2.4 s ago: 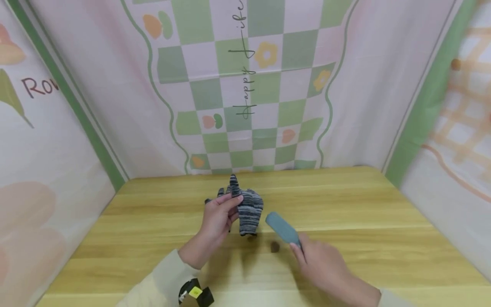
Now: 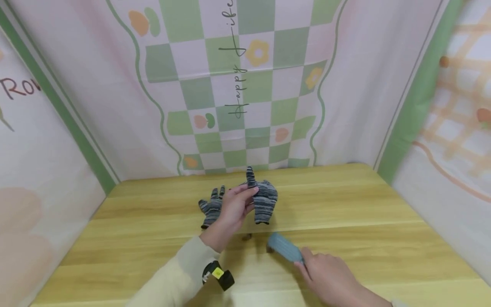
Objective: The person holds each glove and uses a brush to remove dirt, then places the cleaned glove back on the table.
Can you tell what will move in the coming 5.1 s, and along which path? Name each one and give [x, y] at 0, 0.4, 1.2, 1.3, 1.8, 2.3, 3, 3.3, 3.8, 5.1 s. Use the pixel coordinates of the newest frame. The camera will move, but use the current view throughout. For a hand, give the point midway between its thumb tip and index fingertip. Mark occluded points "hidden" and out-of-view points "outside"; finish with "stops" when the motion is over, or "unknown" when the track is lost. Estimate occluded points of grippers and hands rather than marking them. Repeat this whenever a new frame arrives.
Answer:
grey striped knit glove: [264, 199] [275, 195] [282, 195] [282, 197] [281, 204] [278, 205] [274, 207] [272, 208] stops
blue cleaning brush: [289, 252] [292, 255] [295, 257] [295, 257] [295, 256] [295, 256] [303, 243] [308, 232] [312, 224] [312, 222]
left hand: [264, 185] [277, 181] [284, 183] [284, 185] [279, 192] [275, 198] [268, 202] [267, 202] [265, 202] [256, 204]
right hand: [310, 267] [313, 270] [316, 273] [316, 274] [315, 272] [316, 272] [321, 258] [325, 246] [330, 238] [325, 230]

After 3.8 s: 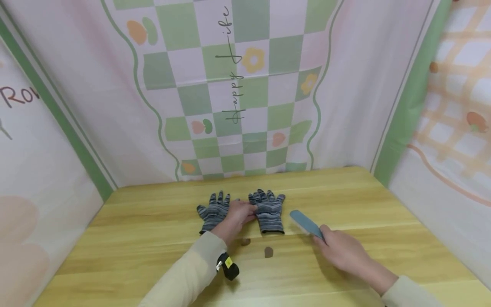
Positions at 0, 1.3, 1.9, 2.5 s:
left hand: [263, 206] [254, 208] [249, 214] [246, 218]

